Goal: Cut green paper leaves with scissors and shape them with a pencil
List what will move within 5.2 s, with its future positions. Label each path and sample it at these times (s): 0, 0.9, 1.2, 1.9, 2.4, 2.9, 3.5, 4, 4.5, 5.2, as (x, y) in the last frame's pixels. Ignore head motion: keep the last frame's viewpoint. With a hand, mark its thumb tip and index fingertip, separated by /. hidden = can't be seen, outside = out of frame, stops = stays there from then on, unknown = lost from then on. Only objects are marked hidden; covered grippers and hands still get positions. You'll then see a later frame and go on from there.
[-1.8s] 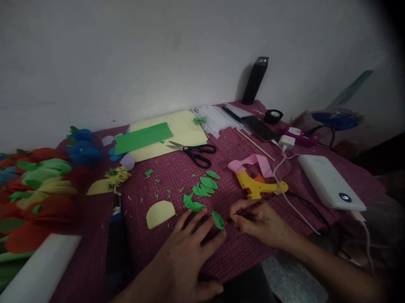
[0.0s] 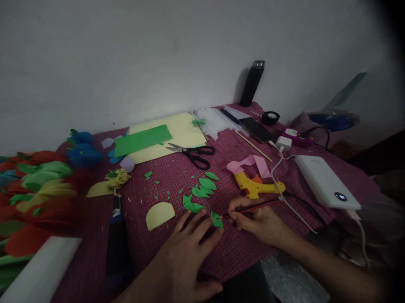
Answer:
red pencil: (252, 207) (251, 208) (250, 209) (252, 209) (262, 204) (271, 203) (246, 232) (227, 229) (260, 269) (241, 256)
left hand: (216, 292)/(227, 234) (216, 291)/(227, 233) (218, 292)/(227, 234) (217, 291)/(227, 236) (216, 291)/(227, 237) (196, 241)/(202, 220) (165, 210)/(172, 201) (165, 208)/(171, 202) (179, 221)/(191, 212) (181, 221)/(191, 212)
right hand: (231, 215)/(230, 217) (232, 218)/(232, 220) (230, 219)/(230, 222) (232, 220)/(233, 224) (240, 212)/(241, 215) (246, 196)/(238, 195) (229, 226)/(224, 219) (218, 231)/(210, 220) (236, 238)/(233, 238) (227, 233)/(222, 231)

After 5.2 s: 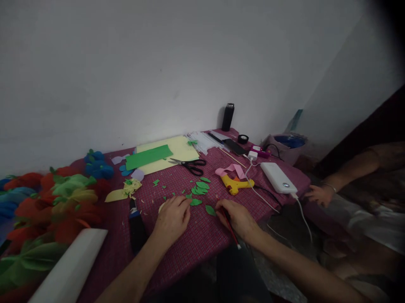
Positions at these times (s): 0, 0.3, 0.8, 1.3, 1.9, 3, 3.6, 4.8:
red pencil: (230, 226) (219, 222) (226, 206) (240, 211) (224, 211) (232, 233) (231, 246) (208, 221)
green paper leaf: (210, 210) (209, 209) (213, 198) (212, 185) stops
green paper leaf: (189, 199) (189, 199) (189, 199) (189, 199) (189, 199) (189, 199) (189, 199) (192, 216)
left hand: (188, 206)/(194, 201) (198, 225)/(212, 217) (203, 231)/(214, 223) (206, 232)/(214, 225) (191, 214)/(200, 209) (188, 197)/(189, 200) (186, 200)/(191, 198) (179, 210)/(182, 203)
right hand: (220, 213)/(216, 212) (216, 211)/(210, 207) (218, 196)/(216, 193) (227, 199)/(224, 197) (222, 201)/(213, 198) (225, 220)/(216, 215) (219, 232)/(211, 233) (194, 220)/(197, 216)

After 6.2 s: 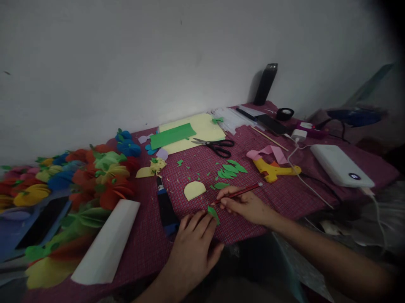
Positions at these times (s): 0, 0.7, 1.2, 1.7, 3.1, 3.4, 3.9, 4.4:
left hand: (221, 242)/(220, 221) (224, 249)/(221, 223) (225, 253)/(220, 224) (225, 259)/(221, 226) (217, 259)/(221, 229) (217, 259)/(221, 229) (209, 259)/(221, 227) (210, 258)/(220, 222)
right hand: (222, 200)/(219, 201) (221, 204)/(220, 207) (221, 204)/(219, 207) (221, 205)/(221, 209) (224, 208)/(223, 210) (226, 211)/(224, 213) (229, 198)/(230, 200) (224, 200)/(223, 199)

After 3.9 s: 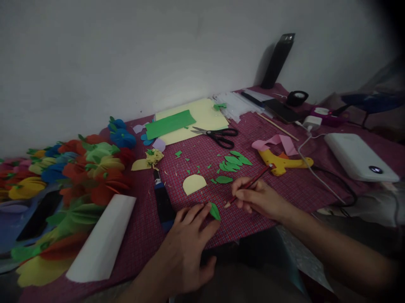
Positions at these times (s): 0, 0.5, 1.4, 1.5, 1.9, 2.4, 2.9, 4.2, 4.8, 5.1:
red pencil: (248, 185) (248, 190) (243, 194) (246, 192) (244, 195) (247, 192) (245, 197) (249, 190) (241, 198) (241, 199)
left hand: (209, 257)/(222, 224) (210, 255)/(221, 219) (208, 250)/(221, 219) (208, 250)/(221, 219) (209, 250)/(221, 218) (208, 250)/(222, 220) stops
right hand: (232, 195)/(233, 196) (227, 196)/(225, 195) (226, 201)/(224, 204) (227, 199)/(225, 202) (228, 205)/(227, 208) (229, 203)/(228, 205) (230, 208)/(229, 211) (229, 198)/(229, 199) (223, 205)/(220, 206) (223, 207)/(220, 207)

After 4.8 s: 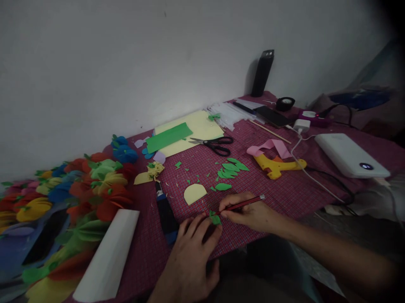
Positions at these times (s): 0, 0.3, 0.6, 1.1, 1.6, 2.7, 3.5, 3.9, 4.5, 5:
red pencil: (240, 205) (240, 205) (241, 204) (243, 203) (244, 204) (245, 204) (250, 196) (245, 203) (244, 207) (244, 208)
right hand: (224, 213)/(220, 213) (223, 214)/(221, 214) (225, 213)/(223, 216) (227, 213)/(224, 216) (228, 214)/(226, 218) (232, 217)/(230, 221) (234, 206)/(235, 207) (231, 218)/(230, 219) (230, 219)/(228, 222) (230, 220)/(228, 224)

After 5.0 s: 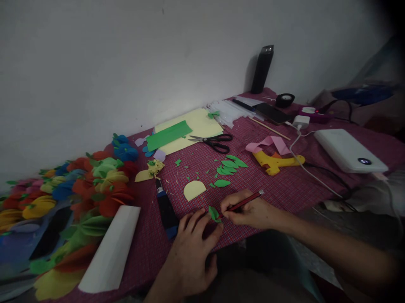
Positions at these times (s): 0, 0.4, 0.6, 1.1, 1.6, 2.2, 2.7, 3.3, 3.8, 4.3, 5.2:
red pencil: (242, 203) (246, 194) (248, 190) (266, 184) (258, 182) (262, 203) (276, 212) (258, 210) (282, 190) (270, 189) (267, 187)
green paper leaf: (214, 214) (215, 215) (215, 216) (217, 218) (214, 212) (238, 231) (247, 225) (238, 205) (237, 202) stops
left hand: (208, 257)/(225, 229) (209, 256)/(225, 227) (209, 256)/(225, 230) (208, 216)/(219, 208) (208, 215)/(214, 215) (223, 231)/(232, 228) (229, 225)/(238, 222) (219, 214)/(224, 216) (218, 215)/(229, 211) (235, 233)/(246, 209) (231, 232)/(245, 210)
right hand: (228, 215)/(226, 219) (230, 207)/(230, 208) (230, 198)/(230, 199) (238, 181)/(233, 181) (235, 183)/(231, 183) (243, 222)/(237, 208) (248, 221)/(247, 214) (242, 201)/(235, 198) (252, 185)/(242, 181) (248, 194)/(248, 195) (245, 192)/(245, 196)

